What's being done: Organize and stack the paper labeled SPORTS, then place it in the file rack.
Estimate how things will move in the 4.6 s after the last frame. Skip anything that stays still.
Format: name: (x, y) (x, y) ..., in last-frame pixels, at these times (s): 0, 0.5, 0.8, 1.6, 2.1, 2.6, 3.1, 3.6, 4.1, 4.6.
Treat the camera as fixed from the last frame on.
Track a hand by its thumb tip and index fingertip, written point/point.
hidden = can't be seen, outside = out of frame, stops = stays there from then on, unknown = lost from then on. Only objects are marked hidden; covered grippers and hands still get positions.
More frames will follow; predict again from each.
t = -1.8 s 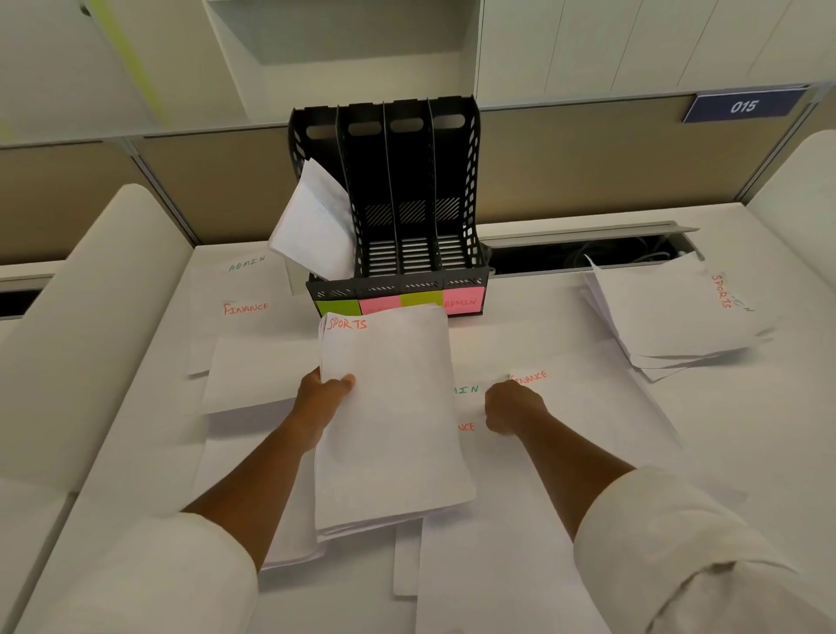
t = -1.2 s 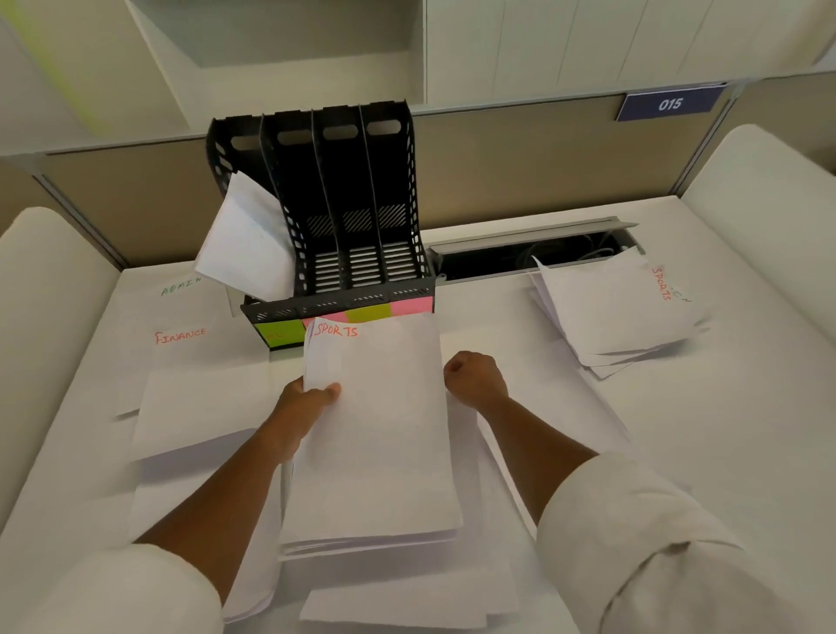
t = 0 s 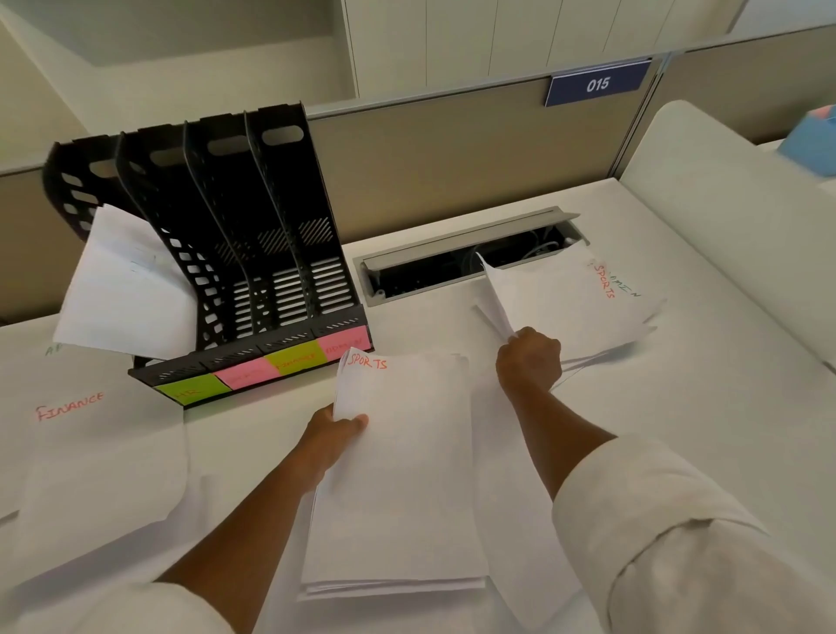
stack of SPORTS papers: (398, 471) (388, 476) (379, 482) (364, 540) (362, 544) (345, 485) (339, 475) (340, 471) (339, 462) (293, 368)
SPORTS sheet: (562, 301) (541, 303) (444, 298) (342, 445) (346, 450) (351, 449) (363, 438) (363, 441) (328, 455) hidden
left hand: (364, 417)/(359, 411) (352, 423)/(346, 416) (339, 428)/(332, 422) (255, 395)/(304, 393) (294, 431)/(285, 424) (273, 416)/(281, 417) (258, 429)/(256, 423) (248, 432)/(254, 424) (296, 431)/(281, 430) (246, 345)/(236, 343)
right hand: (519, 344)/(520, 344) (524, 325)/(514, 330) (478, 332)/(474, 342) (413, 452)/(426, 446) (400, 413)/(435, 394) (390, 415)/(400, 405) (405, 413)/(409, 400) (408, 415)/(413, 402) (359, 417)/(372, 397) (335, 339)/(333, 322)

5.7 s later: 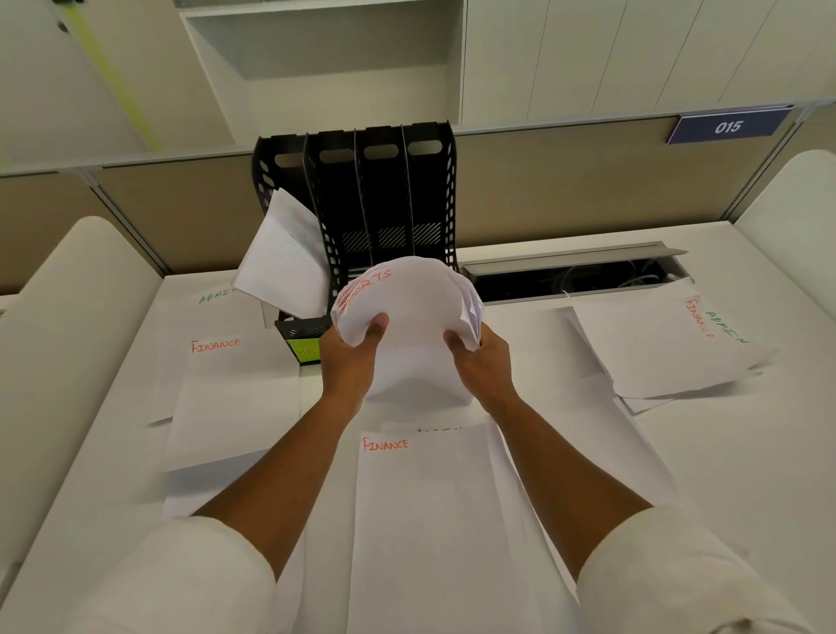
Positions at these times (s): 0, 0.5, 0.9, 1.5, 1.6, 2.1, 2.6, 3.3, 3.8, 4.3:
stack of SPORTS papers: (410, 329) (409, 332) (409, 331) (414, 338) (413, 332) (387, 321) (384, 307) (343, 221) (331, 206) (334, 238)
left hand: (383, 312)/(361, 304) (388, 330)/(375, 325) (384, 337)/(371, 336) (381, 357)/(369, 353) (375, 354)/(366, 348) (353, 332)/(343, 328) (308, 356)/(321, 361) (391, 438)/(383, 422) (377, 440)/(378, 427) (379, 436)/(380, 427)
right hand: (450, 329)/(454, 325) (446, 342)/(450, 331) (448, 349)/(452, 337) (454, 359)/(458, 347) (451, 350)/(456, 344) (435, 326)/(431, 326) (436, 308)/(431, 309) (393, 262)/(383, 268) (366, 253)/(355, 254) (350, 282)/(357, 272)

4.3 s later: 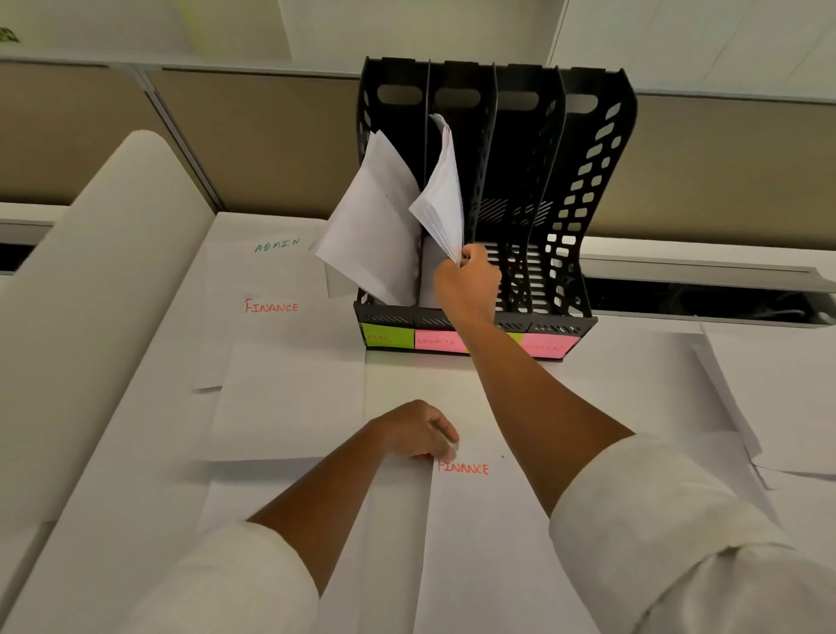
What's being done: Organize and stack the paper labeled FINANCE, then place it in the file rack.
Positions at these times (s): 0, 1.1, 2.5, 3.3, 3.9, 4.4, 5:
stack of SPORTS papers: (440, 209) (431, 227) stops
FINANCE paper: (293, 373) (280, 367) (412, 473) (421, 508) (434, 492) (451, 500) (464, 500)
FINANCE sheet: (274, 516) (274, 516) (274, 516) (283, 554) (289, 498) (291, 467) (286, 466)
left hand: (454, 456)/(453, 442) (351, 437)/(352, 393) (375, 415)/(368, 420) (250, 457)/(240, 455) (223, 396)/(220, 399) (202, 393)/(204, 394) (203, 389)/(216, 397)
right hand: (451, 268)/(458, 255) (386, 418)/(390, 424) (473, 498)/(470, 470) (478, 509)/(478, 481) (497, 508)/(494, 482) (512, 506)/(510, 480) (522, 510)/(518, 479)

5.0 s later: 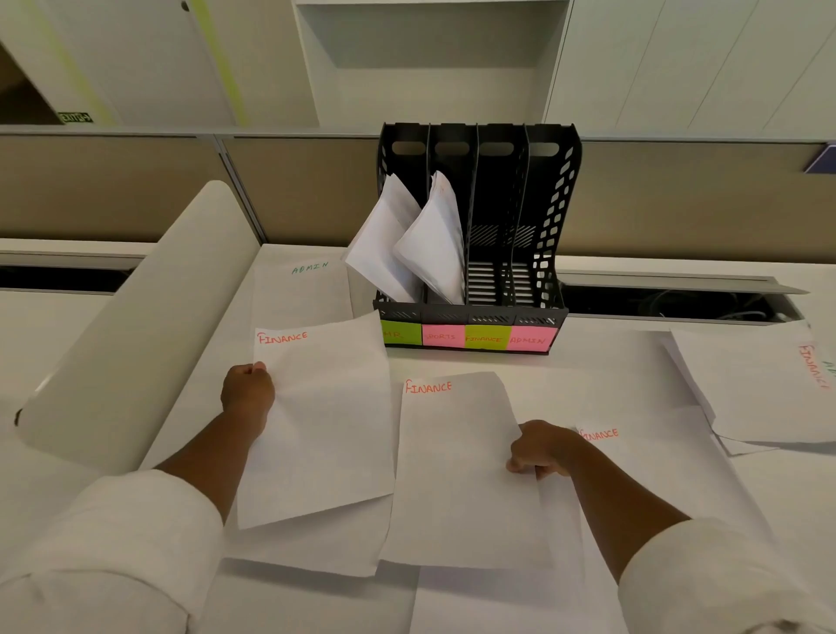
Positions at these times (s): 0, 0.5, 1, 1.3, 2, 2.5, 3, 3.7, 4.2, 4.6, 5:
FINANCE paper: (465, 468) (460, 462) (436, 448) (433, 440) (414, 451) (362, 452) (367, 453) (371, 443) (385, 425) (421, 474) (414, 459)
FINANCE sheet: (320, 421) (334, 420) (427, 445) (432, 440) (416, 451) (363, 451) (368, 452) (372, 443) (386, 426) hidden hidden
FINANCE sheet: (503, 586) (503, 586) (503, 586) (503, 586) (503, 586) (503, 586) (506, 528) (523, 535) (468, 510) (457, 487) (437, 470)
left hand: (256, 367)/(264, 377) (280, 377)/(281, 389) (371, 383)/(372, 394) (385, 390)/(380, 394) (395, 406)/(386, 404) (348, 399)/(332, 396) (351, 405)/(335, 398) (359, 396)/(344, 391) (402, 409)/(390, 402) (426, 404)/(413, 405) (404, 408)/(389, 404)
right hand: (512, 468)/(511, 448) (504, 466)/(503, 448) (497, 463)/(487, 441) (492, 447)/(482, 436) (464, 430)/(458, 417) (488, 430)/(487, 404) (466, 441)/(447, 407) (483, 411)/(473, 403) (450, 369)/(448, 365) (432, 368)/(431, 364) (494, 356)/(496, 349)

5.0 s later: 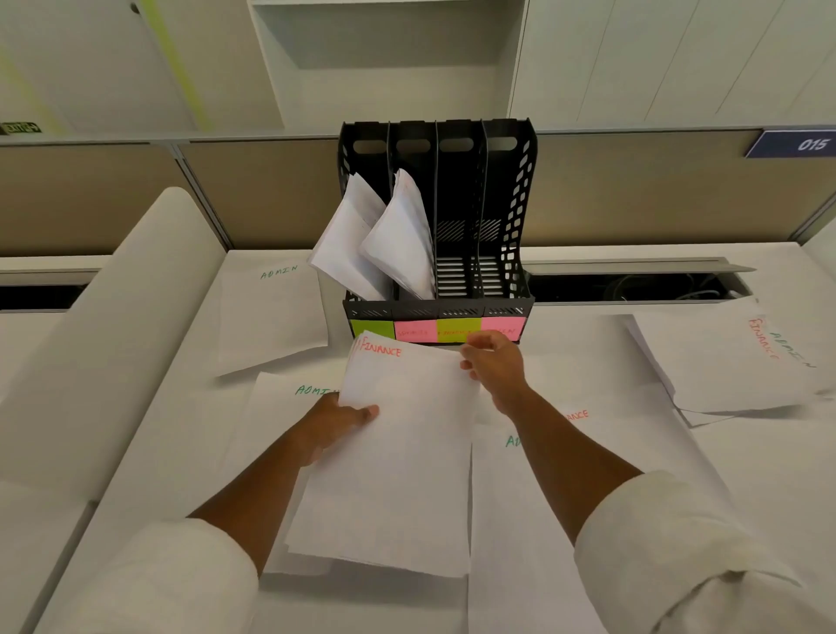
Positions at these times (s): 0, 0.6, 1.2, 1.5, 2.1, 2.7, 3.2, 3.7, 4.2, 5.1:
FINANCE paper: (392, 455) (441, 457) (473, 485) (480, 486) (480, 474) (450, 475) (487, 472) (484, 472) (521, 447) (531, 455)
FINANCE sheet: (392, 455) (468, 465) (519, 503) (531, 505) (533, 494) (496, 487) hidden hidden hidden hidden
FINANCE sheet: (634, 457) (675, 476) (696, 507) (706, 505) (679, 507) (573, 475) (529, 465) (525, 458) (577, 425) (582, 428)
left hand: (380, 406)/(365, 402) (428, 413)/(408, 408) (457, 439)/(442, 437) (455, 440)/(443, 439) (451, 430)/(440, 429) (452, 427)/(437, 421) (472, 399)/(461, 393) (470, 428)/(452, 419) (506, 410)/(493, 403) (520, 416)/(501, 409)
right hand: (465, 348)/(467, 341) (554, 426)/(572, 416) (578, 456)/(594, 444) (589, 451)/(592, 447) (552, 428)/(575, 438) (496, 415)/(492, 402) (460, 404)/(458, 401) (481, 369)/(484, 384) (631, 349)/(647, 346) (675, 368)/(675, 364)

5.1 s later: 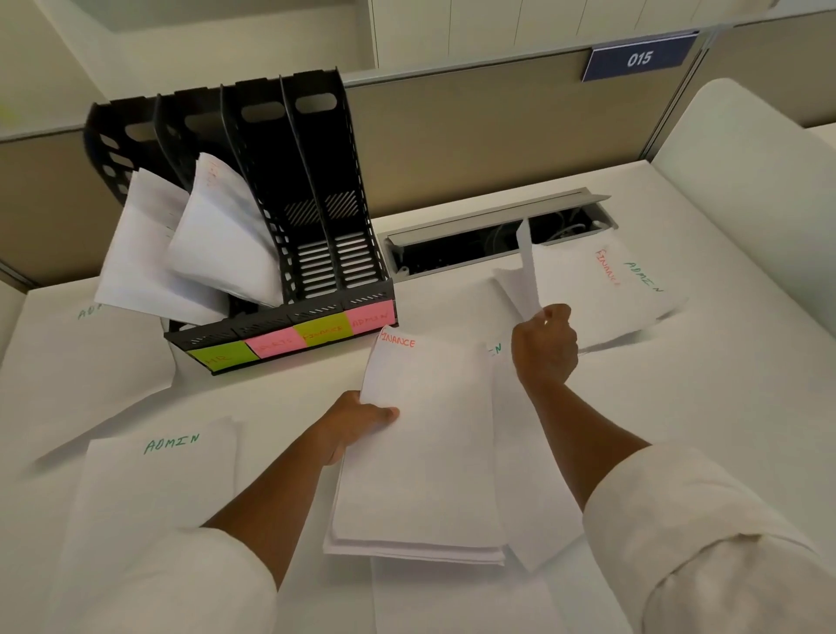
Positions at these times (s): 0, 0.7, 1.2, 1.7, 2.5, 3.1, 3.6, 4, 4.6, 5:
FINANCE paper: (421, 447) (383, 485) (375, 487) (378, 493) (383, 478) (332, 429) (268, 360) (275, 380) (279, 371) (273, 376)
FINANCE sheet: (421, 442) (383, 485) (375, 487) (378, 493) hidden hidden hidden hidden hidden hidden
FINANCE sheet: (581, 288) (409, 384) (403, 413) (399, 413) (386, 479) (332, 430) hidden hidden hidden hidden
left hand: (401, 410)/(386, 405) (310, 387)/(331, 412) (330, 434)/(322, 430) (322, 452)/(320, 439) (313, 425)/(318, 423) (276, 381)/(277, 382) (237, 343)/(197, 328) (243, 372)/(199, 361) (250, 382)/(211, 367) (219, 365)/(189, 353)
right hand: (541, 321)/(542, 317) (402, 456)/(380, 433) (440, 395)/(462, 386) (485, 383)/(477, 381) (428, 398)/(431, 401) (374, 380)/(389, 385) (292, 350)/(317, 326) (331, 382)/(330, 355) (341, 375)/(342, 365) (332, 361)/(334, 362)

